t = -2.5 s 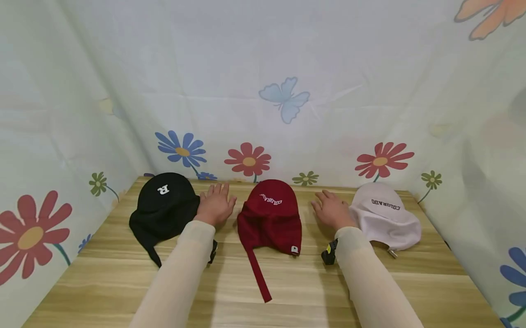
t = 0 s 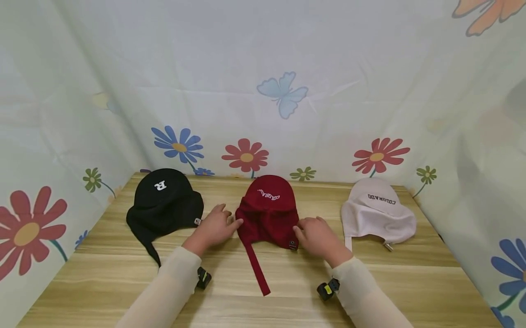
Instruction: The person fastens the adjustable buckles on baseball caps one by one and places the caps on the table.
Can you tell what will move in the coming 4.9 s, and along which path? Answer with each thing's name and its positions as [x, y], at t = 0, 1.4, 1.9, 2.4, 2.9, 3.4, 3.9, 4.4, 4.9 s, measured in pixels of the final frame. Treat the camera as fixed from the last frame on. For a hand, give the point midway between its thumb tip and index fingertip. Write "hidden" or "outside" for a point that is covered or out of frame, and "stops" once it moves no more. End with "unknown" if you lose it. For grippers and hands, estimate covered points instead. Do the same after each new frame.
red baseball cap: [268, 210] [270, 209] [267, 203] [263, 199] [264, 196] [265, 185] [261, 185] stops
left hand: [232, 215] [238, 229] [237, 212] [234, 212] [236, 205] [240, 190] stops
right hand: [290, 229] [287, 243] [283, 227] [284, 217] [284, 212] [289, 199] [274, 201] stops

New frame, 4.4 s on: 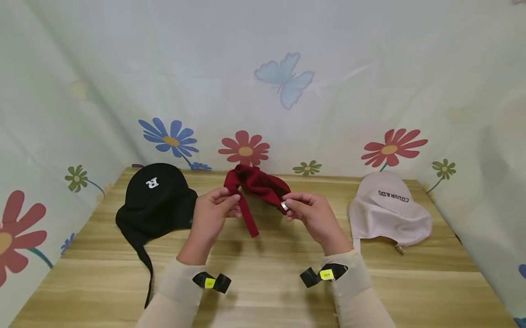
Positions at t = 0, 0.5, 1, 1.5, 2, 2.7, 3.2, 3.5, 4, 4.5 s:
left hand: [235, 193] [235, 190] [241, 192] [244, 199] [243, 194] [241, 192] [243, 192] [243, 193] [245, 195] [249, 197]
right hand: [279, 199] [275, 202] [275, 207] [275, 208] [274, 209] [269, 208] [268, 208] stops

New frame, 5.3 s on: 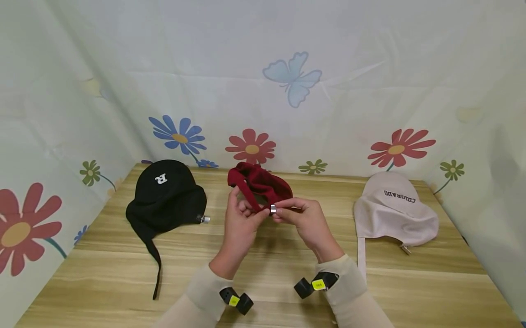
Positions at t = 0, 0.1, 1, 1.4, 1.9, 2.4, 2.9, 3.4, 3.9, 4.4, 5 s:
right hand: [270, 206] [270, 206] [271, 209] [276, 210] stops

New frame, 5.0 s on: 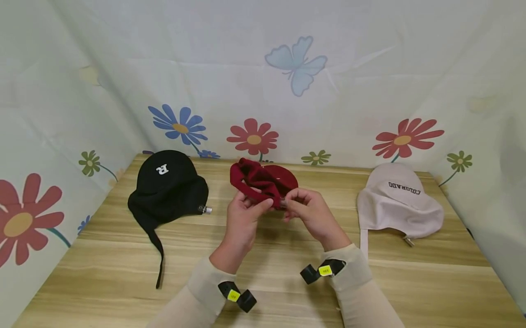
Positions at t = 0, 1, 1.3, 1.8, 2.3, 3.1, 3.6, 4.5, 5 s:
left hand: [262, 192] [263, 191] [252, 185] [248, 186] [250, 187] [248, 184] [248, 183] [248, 185] [243, 181]

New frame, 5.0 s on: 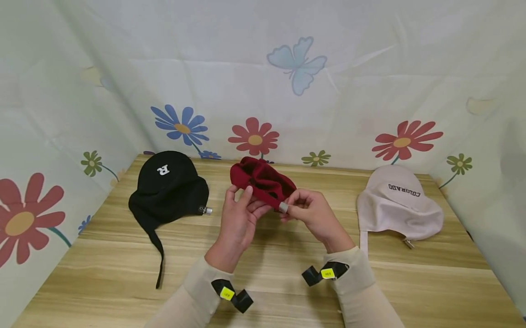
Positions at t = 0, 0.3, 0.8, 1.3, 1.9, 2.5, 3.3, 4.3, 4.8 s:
left hand: [244, 182] [245, 184] [248, 188] [251, 186] [254, 190] stops

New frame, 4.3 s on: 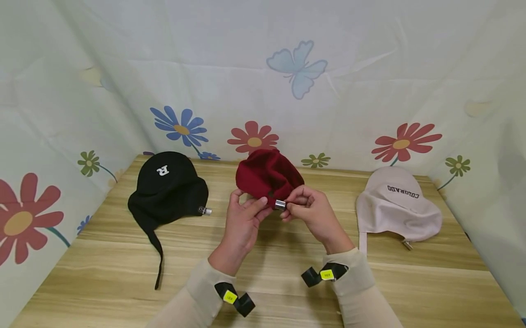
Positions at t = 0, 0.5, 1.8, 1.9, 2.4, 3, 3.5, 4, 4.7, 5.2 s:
red baseball cap: [268, 177] [269, 177] [268, 177] [267, 177] [266, 178] [265, 178] [270, 189] [276, 188] stops
left hand: [254, 192] [255, 193] [254, 192] [252, 191] [247, 188] [248, 190] [251, 190] [239, 190] [243, 183] [245, 188]
right hand: [281, 203] [279, 207] [277, 206] [278, 206] [299, 206] [298, 201] [288, 204] [297, 205] [298, 203] [297, 190]

